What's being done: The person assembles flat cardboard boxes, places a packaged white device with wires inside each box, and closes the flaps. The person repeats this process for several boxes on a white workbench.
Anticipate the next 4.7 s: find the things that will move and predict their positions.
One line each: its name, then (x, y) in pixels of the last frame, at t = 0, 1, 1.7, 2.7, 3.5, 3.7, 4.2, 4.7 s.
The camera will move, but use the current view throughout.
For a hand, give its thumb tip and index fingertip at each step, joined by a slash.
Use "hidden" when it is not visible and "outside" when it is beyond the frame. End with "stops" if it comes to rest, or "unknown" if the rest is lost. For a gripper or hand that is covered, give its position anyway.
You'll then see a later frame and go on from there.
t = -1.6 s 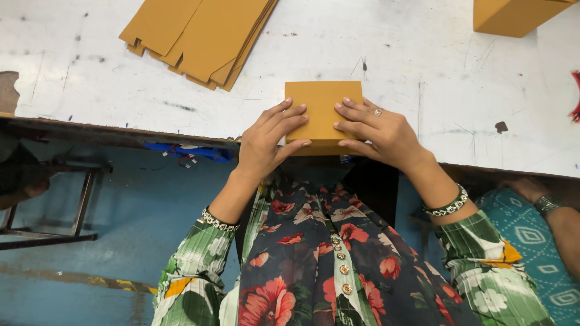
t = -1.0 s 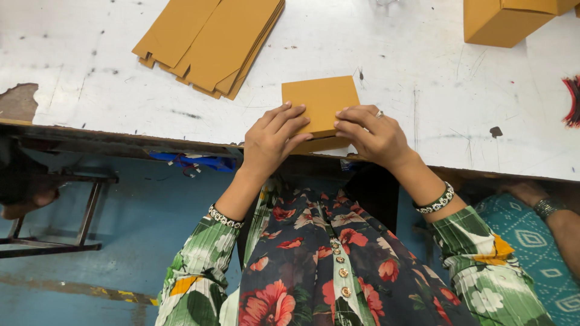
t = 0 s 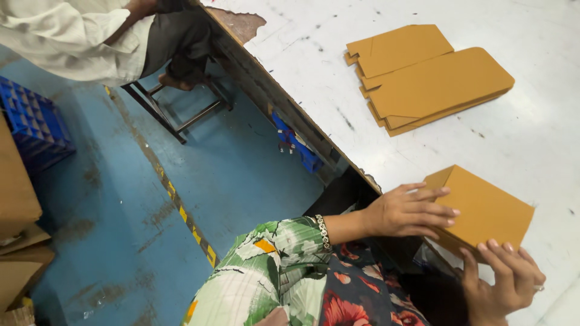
closed brown cardboard box: (478, 213) (532, 219) (543, 225) outside outside stops
brown cardboard box with flaps: (424, 77) (424, 77) (424, 77) (424, 77) (424, 77) (424, 77) (410, 67) (522, 172)
left hand: (434, 238)/(450, 221) (437, 239)/(443, 171) (438, 226)/(441, 164) (453, 217)/(460, 183) (454, 193)/(451, 150) (409, 123)/(400, 86) (387, 106)/(377, 84) (452, 168)/(436, 143)
right hand: (466, 252)/(480, 251) (431, 204)/(470, 159) (483, 261)/(507, 185) outside (530, 232)/outside (501, 236)/(557, 230) (505, 240)/(537, 232) (498, 226)/(575, 228)

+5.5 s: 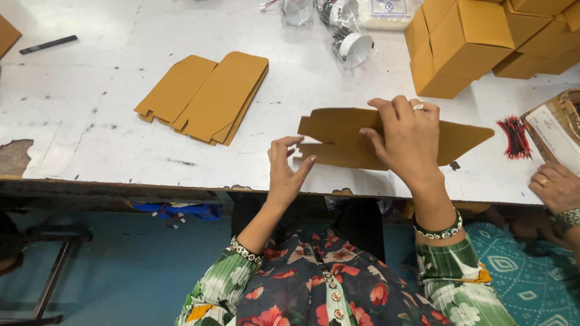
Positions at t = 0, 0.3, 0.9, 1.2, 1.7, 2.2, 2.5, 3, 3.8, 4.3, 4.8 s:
brown cardboard box with flaps: (385, 139) (383, 142) (378, 150) (374, 139) (366, 135) (362, 132) (349, 153) (361, 142) (302, 180) (308, 202) (306, 219)
left hand: (314, 159)/(303, 140) (315, 175)/(310, 164) (306, 177)/(307, 171) (303, 173)/(301, 171) (304, 178)/(299, 166) (298, 166)/(291, 162) (300, 165)/(299, 153) (310, 177)/(309, 174) (346, 206)/(349, 178) (324, 237)/(323, 173) (321, 244)/(317, 203)
right hand: (363, 131)/(373, 102) (354, 149)/(374, 94) (345, 162)/(365, 126) (349, 147)/(366, 127) (340, 146)/(358, 125) (335, 132)/(355, 109) (333, 132)/(350, 117) (337, 182)/(351, 102) (355, 221)/(339, 133) (335, 212)/(329, 173) (330, 241)/(340, 187)

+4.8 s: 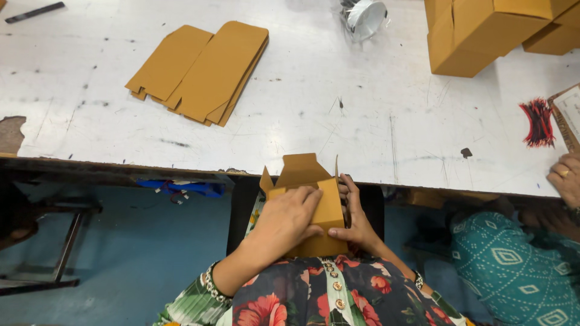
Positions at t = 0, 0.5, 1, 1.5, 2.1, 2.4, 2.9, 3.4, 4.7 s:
brown cardboard box with flaps: (306, 208) (307, 208) (321, 209) (312, 207) (316, 208) (314, 208) (299, 210) (314, 221) (309, 214)
left hand: (321, 234)/(319, 193) (258, 171)/(262, 160) (311, 207)/(312, 189) (300, 185)/(299, 184) (303, 184)/(308, 180) (302, 187)/(309, 187) (302, 203)/(314, 198) (315, 227)/(313, 197) (311, 204)/(310, 194)
right hand: (331, 231)/(344, 175) (340, 232)/(331, 189) (361, 193)/(348, 177) (349, 204)/(334, 184) (327, 207)/(318, 185) (324, 217)/(316, 190) (326, 227)/(313, 192) (327, 230)/(321, 195) (329, 237)/(325, 206)

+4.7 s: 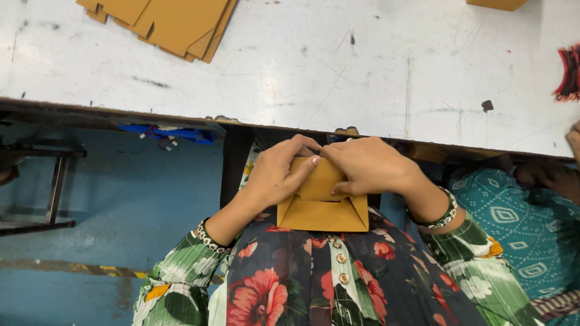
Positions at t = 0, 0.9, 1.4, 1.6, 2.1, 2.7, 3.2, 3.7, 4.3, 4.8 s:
brown cardboard box with flaps: (323, 193) (300, 144) hidden outside outside stops
brown cardboard box with flaps: (161, 20) (161, 20) (161, 20) (161, 20) outside outside (399, 118) (355, 143) (323, 158) (316, 165)
left hand: (317, 159)/(316, 146) (263, 205)/(246, 130) (312, 139)/(291, 90) (278, 111)/(265, 82) (212, 41)/(167, 10) (197, 43)/(167, 35) (277, 142)/(268, 133) (289, 129)/(279, 109) (287, 153)/(281, 130) (337, 188)/(343, 172)
right hand: (334, 194)/(331, 159) (383, 158)/(374, 133) (382, 101)/(393, 78) (399, 54)/(417, 45) (366, 111)/(393, 82) (376, 105)/(394, 83) (360, 117)/(369, 86) (411, 112)/(419, 100) (344, 142)/(374, 107) (337, 159)/(337, 122)

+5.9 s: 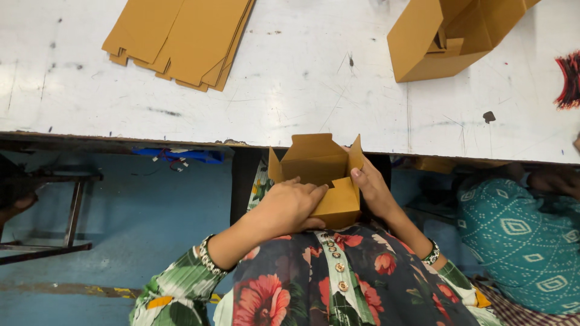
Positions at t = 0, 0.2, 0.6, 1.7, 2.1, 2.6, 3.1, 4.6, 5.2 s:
brown cardboard box with flaps: (315, 183) (317, 182) (325, 189) (320, 193) (322, 197) (326, 198) (327, 201) (444, 147) (488, 64)
brown cardboard box with flaps: (179, 38) (179, 38) (179, 38) (179, 38) (179, 38) (179, 38) (179, 38) (179, 38) (170, 14)
left hand: (322, 227)/(324, 182) (321, 219)/(324, 178) (307, 189)/(302, 158) (299, 142)/(299, 161) (300, 173)/(309, 182) (317, 204)/(313, 173) (312, 183)/(309, 174) (254, 145)/(257, 144) (212, 69)/(180, 49)
right hand: (354, 169)/(343, 150) (357, 170)/(345, 151) (383, 184)/(343, 157) (334, 193)/(329, 162) (334, 194)/(327, 166) (324, 203)/(325, 169) (347, 183)/(337, 167) (428, 184)/(435, 164) (431, 95)/(480, 72)

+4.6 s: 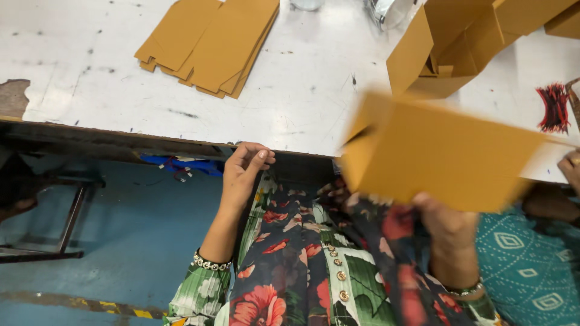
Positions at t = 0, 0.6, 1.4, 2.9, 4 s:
brown cardboard box with flaps: (440, 154) (476, 89) (471, 96) stops
brown cardboard box with flaps: (208, 43) (200, 32) (345, 106) (313, 187) (309, 180)
left hand: (264, 152)/(267, 151) (227, 83)/(199, 63) (262, 104)/(250, 98) (335, 175)/(325, 167) (297, 196)/(292, 170)
right hand: (424, 192)/(431, 174) (426, 115)/(470, 97) (319, 108)/(346, 70) (340, 181)/(330, 155) (346, 198)/(332, 166)

